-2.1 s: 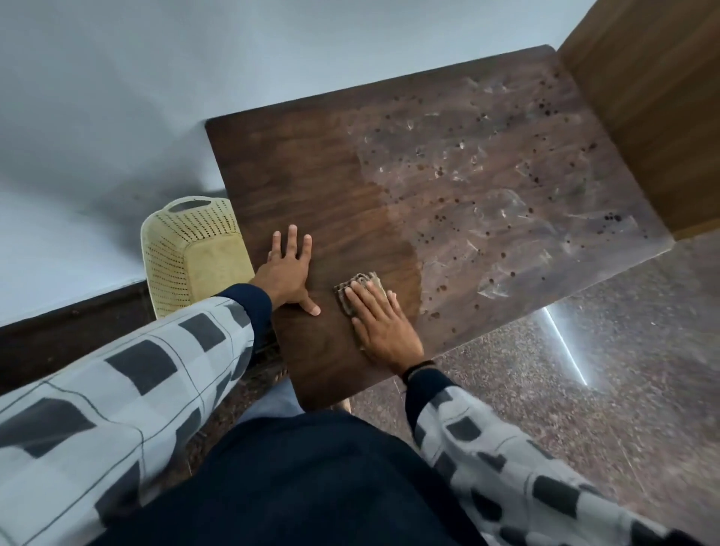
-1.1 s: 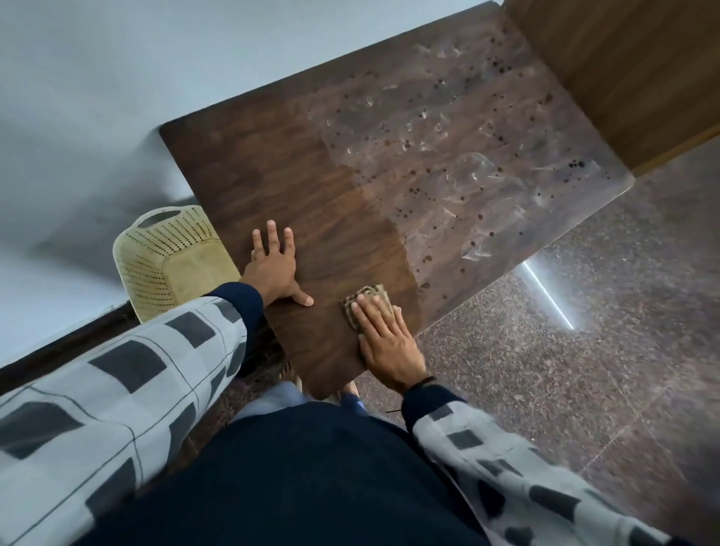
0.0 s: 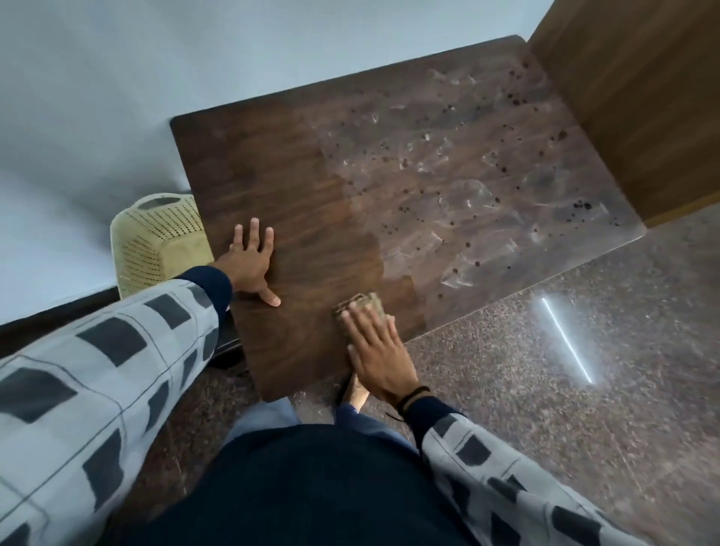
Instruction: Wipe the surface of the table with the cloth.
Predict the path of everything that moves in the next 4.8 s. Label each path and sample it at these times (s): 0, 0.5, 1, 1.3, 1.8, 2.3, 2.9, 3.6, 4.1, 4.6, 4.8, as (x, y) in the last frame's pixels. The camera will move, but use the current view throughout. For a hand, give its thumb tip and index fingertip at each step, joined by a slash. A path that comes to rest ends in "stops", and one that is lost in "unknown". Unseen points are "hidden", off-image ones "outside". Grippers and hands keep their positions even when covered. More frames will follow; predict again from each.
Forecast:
small checkered cloth: (359, 314) (369, 298) (371, 246) (354, 256) (353, 239) (340, 220) (338, 191) (339, 175) (334, 171) (326, 155) (327, 156)
left hand: (280, 308)/(264, 230) (280, 308)/(266, 230) (281, 306)/(264, 230) (298, 267)/(263, 193) (302, 241)/(272, 173) (301, 240)/(273, 172) (301, 244)/(272, 175) (299, 242)/(270, 173) (299, 240)/(272, 172) (301, 238)/(271, 172) (296, 205)/(269, 135)
right hand: (354, 343)/(351, 309) (378, 324)/(362, 293) (370, 266)/(361, 237) (362, 278)/(345, 253) (351, 263)/(342, 235) (345, 241)/(328, 217) (339, 209)/(328, 184) (345, 199)/(330, 168) (327, 190)/(323, 166) (324, 174)/(317, 149) (324, 174)/(318, 150)

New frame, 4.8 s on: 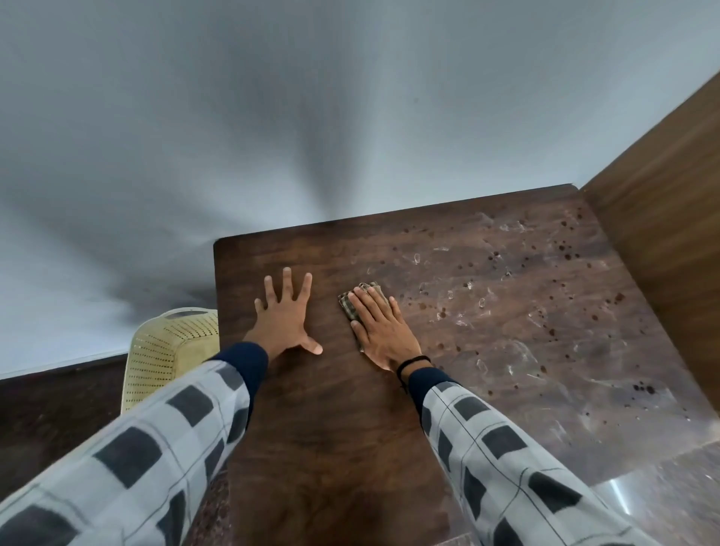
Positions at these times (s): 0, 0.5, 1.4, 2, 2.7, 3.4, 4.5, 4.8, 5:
small checkered cloth: (362, 302) (354, 308) (355, 275) (354, 287) (354, 249) (353, 234) (349, 256) (385, 227) (364, 248)
right hand: (356, 322)/(354, 293) (358, 331)/(343, 306) (352, 286)/(343, 263) (341, 311)/(332, 285) (344, 260)/(341, 237) (349, 245)/(341, 224) (345, 269)/(334, 248) (373, 237)/(373, 217) (365, 259)/(355, 238)

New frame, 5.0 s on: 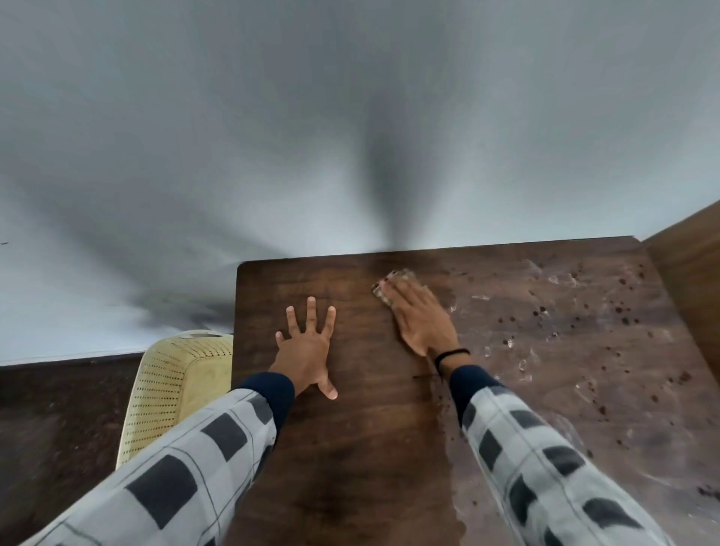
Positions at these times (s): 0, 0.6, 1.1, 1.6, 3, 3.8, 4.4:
small checkered cloth: (397, 290) (432, 263) (434, 283) (415, 310) (407, 379) (424, 379) (444, 400)
left hand: (333, 398)/(329, 307) (333, 400)/(329, 308) (333, 401)/(329, 309) (333, 401)/(329, 309) (335, 403)/(331, 310) (370, 458)/(372, 354) (368, 476)/(371, 368)
right hand: (397, 302)/(388, 278) (426, 270)/(425, 248) (423, 292)/(425, 268) (401, 324)/(401, 297) (408, 404)/(400, 371) (415, 399)/(416, 365) (433, 418)/(439, 385)

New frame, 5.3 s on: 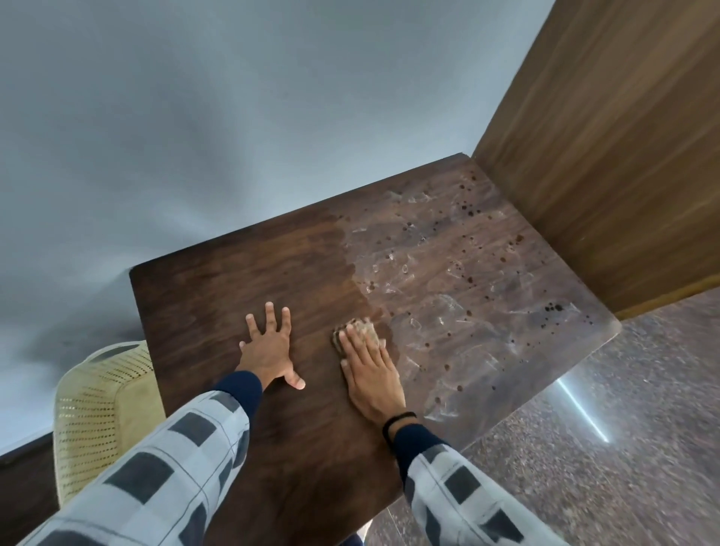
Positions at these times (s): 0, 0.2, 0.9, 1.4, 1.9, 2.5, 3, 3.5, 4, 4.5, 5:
small checkered cloth: (356, 337) (348, 367) (366, 402) (378, 428) (420, 378) (406, 415) (394, 336) (376, 334) (361, 323) (361, 277) (351, 257)
left hand: (301, 391)/(283, 310) (302, 390)/(284, 309) (301, 393)/(285, 311) (302, 392)/(284, 310) (302, 393)/(284, 310) (302, 392)/(284, 310) (302, 392)/(285, 309) (301, 391)/(284, 310) (303, 389)/(284, 309) (318, 321)/(289, 257) (312, 321)/(286, 256)
right hand: (346, 361)/(345, 331) (355, 390)/(340, 363) (370, 433)/(358, 400) (388, 456)/(369, 426) (419, 402)/(415, 369) (417, 441)/(396, 414) (396, 357)/(386, 330) (374, 360)/(362, 334) (368, 340)/(352, 318) (362, 293)/(353, 272) (349, 277)/(341, 255)

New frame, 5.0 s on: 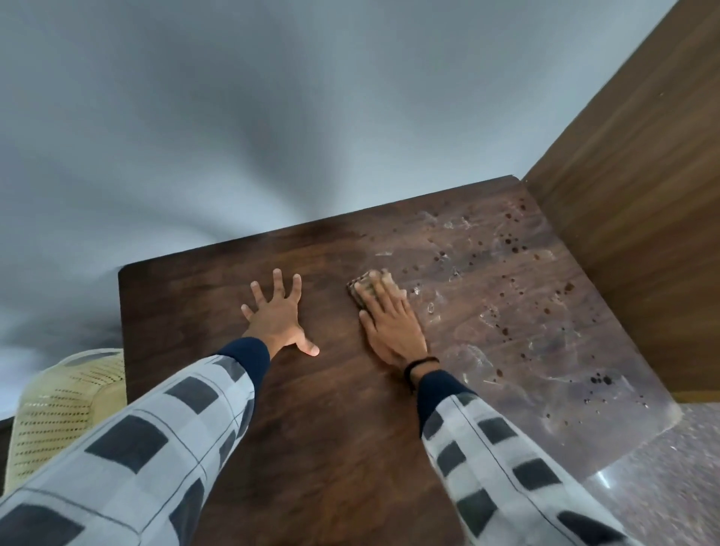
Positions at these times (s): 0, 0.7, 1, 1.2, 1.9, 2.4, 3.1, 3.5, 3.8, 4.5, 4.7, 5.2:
small checkered cloth: (370, 288) (360, 257) (351, 254) (349, 241) (356, 228) (357, 282) (395, 278) (402, 308) (424, 303) (413, 351) (422, 335) (422, 334)
left hand: (315, 358)/(296, 276) (315, 356)/(296, 275) (315, 355)/(295, 273) (314, 357)/(295, 274) (315, 355)/(296, 272) (315, 356)/(296, 272) (314, 357)/(297, 273) (314, 358)/(298, 273) (313, 359)/(298, 274) (312, 359)/(299, 273) (311, 359)/(298, 274) (391, 405)/(380, 316)
right hand: (365, 312)/(359, 283) (363, 277)/(355, 249) (356, 271)/(344, 247) (345, 260)/(338, 235) (350, 251)/(345, 223) (366, 314)/(348, 283) (390, 300)/(387, 272) (400, 334)/(395, 303) (425, 326)/(418, 297) (423, 380)/(410, 346) (424, 363)/(422, 325) (418, 351)/(419, 328)

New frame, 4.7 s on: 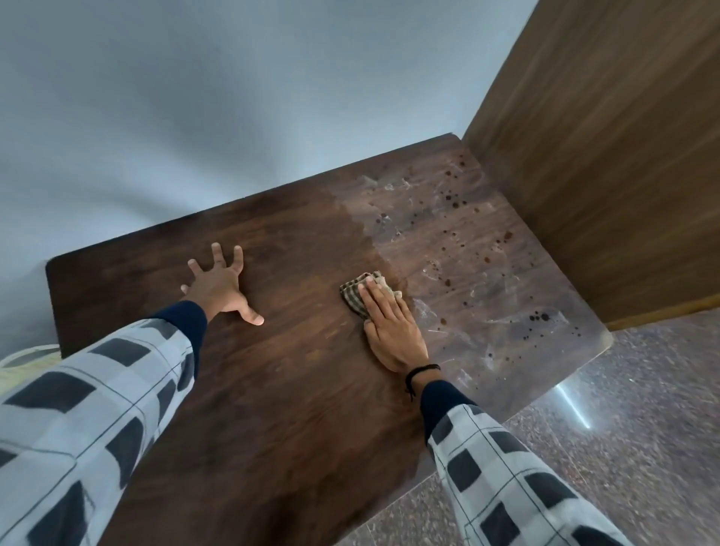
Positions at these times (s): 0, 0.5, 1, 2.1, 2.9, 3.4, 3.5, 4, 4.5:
small checkered cloth: (366, 294) (365, 293) (386, 304) (382, 377) (397, 419) (423, 380) (431, 368) (419, 422) (387, 472)
left hand: (257, 329)/(237, 249) (337, 362)/(322, 280) (338, 374)/(327, 289) stops
right hand: (370, 321)/(365, 285) (362, 309)/(363, 288) (398, 321)/(379, 296) (398, 402)/(380, 371) (414, 449)/(396, 415) (433, 408)/(420, 375) (439, 391)/(434, 359) (424, 456)/(415, 421) (367, 504)/(349, 472)

